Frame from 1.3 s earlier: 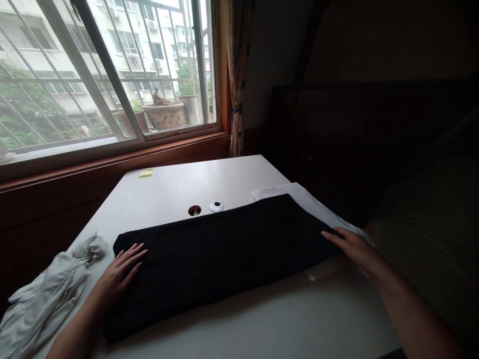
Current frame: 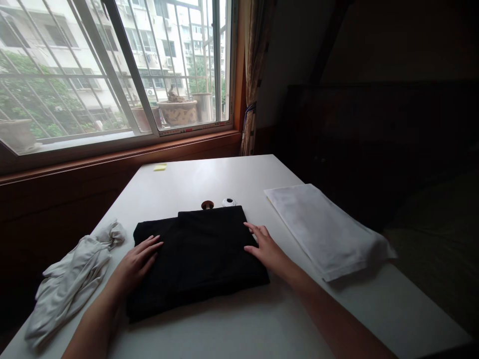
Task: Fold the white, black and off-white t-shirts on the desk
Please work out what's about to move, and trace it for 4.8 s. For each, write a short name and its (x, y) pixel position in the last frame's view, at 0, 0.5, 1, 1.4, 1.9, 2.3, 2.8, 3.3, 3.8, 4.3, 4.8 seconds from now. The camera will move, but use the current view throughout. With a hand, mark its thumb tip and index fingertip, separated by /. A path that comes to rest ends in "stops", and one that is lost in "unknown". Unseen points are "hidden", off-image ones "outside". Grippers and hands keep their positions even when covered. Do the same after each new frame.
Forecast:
black t-shirt: (199, 259) (221, 261) (223, 263) (225, 264) (225, 262) (225, 261) (214, 270) (216, 275) (216, 274) (216, 271) (214, 275)
left hand: (157, 256)/(163, 244) (176, 261)/(186, 256) (175, 247)/(179, 241) (202, 222)/(198, 220) (205, 221)/(199, 223) (191, 212)/(185, 212) (160, 236)/(160, 232) (196, 252)/(201, 234) (194, 253)/(195, 233) (175, 248)/(176, 232) (175, 247)/(171, 232)
right hand: (249, 245)/(245, 223) (255, 248)/(247, 235) (248, 300)/(233, 272) (234, 305)/(232, 291) (239, 297)/(236, 293) (234, 309)/(228, 302) outside/(197, 355) (228, 267)/(220, 247) (241, 290)/(228, 259) (208, 316)/(197, 278) (201, 260)/(196, 238)

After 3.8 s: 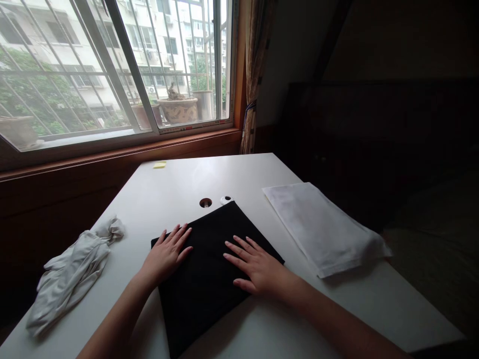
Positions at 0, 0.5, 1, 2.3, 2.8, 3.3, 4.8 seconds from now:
black t-shirt: (212, 269) (212, 267) (210, 271) (210, 267) (209, 265) (215, 255) (216, 255)
left hand: (191, 249)/(192, 229) (173, 244)/(174, 229) (172, 243)/(169, 228) (165, 246)/(160, 233) (165, 250)/(156, 247) (165, 258)/(157, 265) (174, 258)/(176, 237)
right hand: (236, 285)/(223, 255) (202, 308)/(193, 273) (197, 256)/(193, 234) (264, 248)/(262, 232) (268, 243)/(263, 232) (257, 209)/(253, 208) (220, 273)/(217, 262)

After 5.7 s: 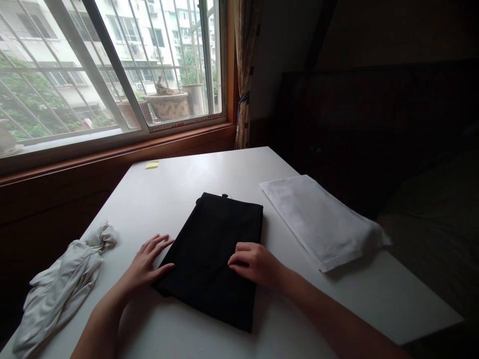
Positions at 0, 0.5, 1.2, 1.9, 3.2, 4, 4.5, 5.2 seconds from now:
black t-shirt: (216, 257) (216, 258) (216, 258) (216, 257) (225, 276) stops
left hand: (171, 262)/(174, 242) (172, 262)/(175, 242) (171, 262)/(175, 242) (172, 263)/(175, 243) (166, 322)/(175, 283) (184, 219)/(182, 209) (179, 219)/(180, 211) (203, 232)/(201, 216)
right hand: (232, 267)/(230, 266) (222, 266)/(229, 272) (221, 315)/(226, 310) (255, 229)/(255, 214) (253, 232)/(252, 224) (251, 235)/(254, 236) (254, 229)/(251, 220) (227, 226)/(227, 213)

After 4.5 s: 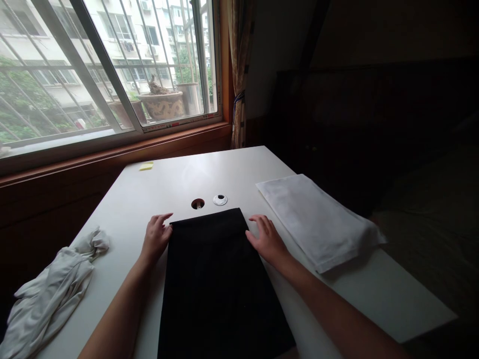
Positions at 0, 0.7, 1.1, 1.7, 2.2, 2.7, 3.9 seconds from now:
black t-shirt: (218, 280) (219, 280) (219, 281) (218, 281) (218, 280) (215, 279) (230, 277)
left hand: (172, 223)/(174, 215) (198, 235)/(197, 218) (182, 228)/(180, 216) (173, 227)/(173, 215) (178, 228)/(174, 212) (172, 224)/(164, 211) (192, 283)/(188, 248)
right hand: (250, 231)/(247, 222) (222, 229)/(222, 215) (235, 223)/(234, 209) (250, 242)/(247, 228) (247, 250)/(249, 228) (247, 272)/(243, 233) (269, 272)/(262, 236)

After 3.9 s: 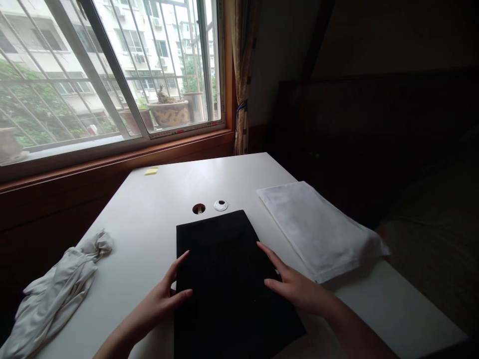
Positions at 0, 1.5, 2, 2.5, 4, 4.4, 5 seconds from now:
black t-shirt: (227, 282) (317, 219) (330, 218) (324, 226) (322, 229) (322, 228) (327, 228)
left hand: (190, 287)/(187, 252) (307, 234)/(282, 210) (313, 244)/(319, 234) (313, 270)/(324, 266) (306, 297)/(319, 277) stops
right hand: (266, 279)/(260, 243) (350, 215)/(349, 214) unknown

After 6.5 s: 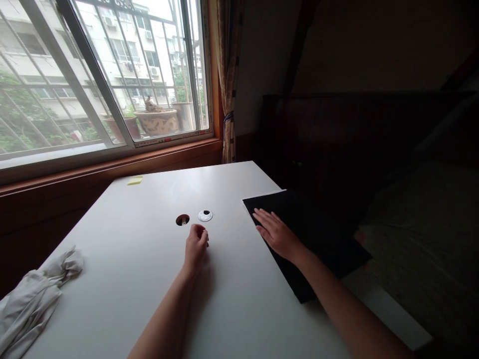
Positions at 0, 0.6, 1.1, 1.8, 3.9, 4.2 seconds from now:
crumpled off-white t-shirt: (33, 301) (33, 301) (33, 301) (33, 301) (61, 295) (171, 271)
left hand: (208, 232)/(206, 233) (196, 258)/(202, 254) (171, 281)/(176, 281) (173, 281)/(179, 282) (95, 276)/(82, 269) (157, 284)/(159, 257)
right hand: (258, 229)/(252, 216) (273, 276)/(260, 257) (348, 215)/(342, 206) (262, 211)/(261, 202) (233, 276)/(222, 265) (232, 279)/(225, 256)

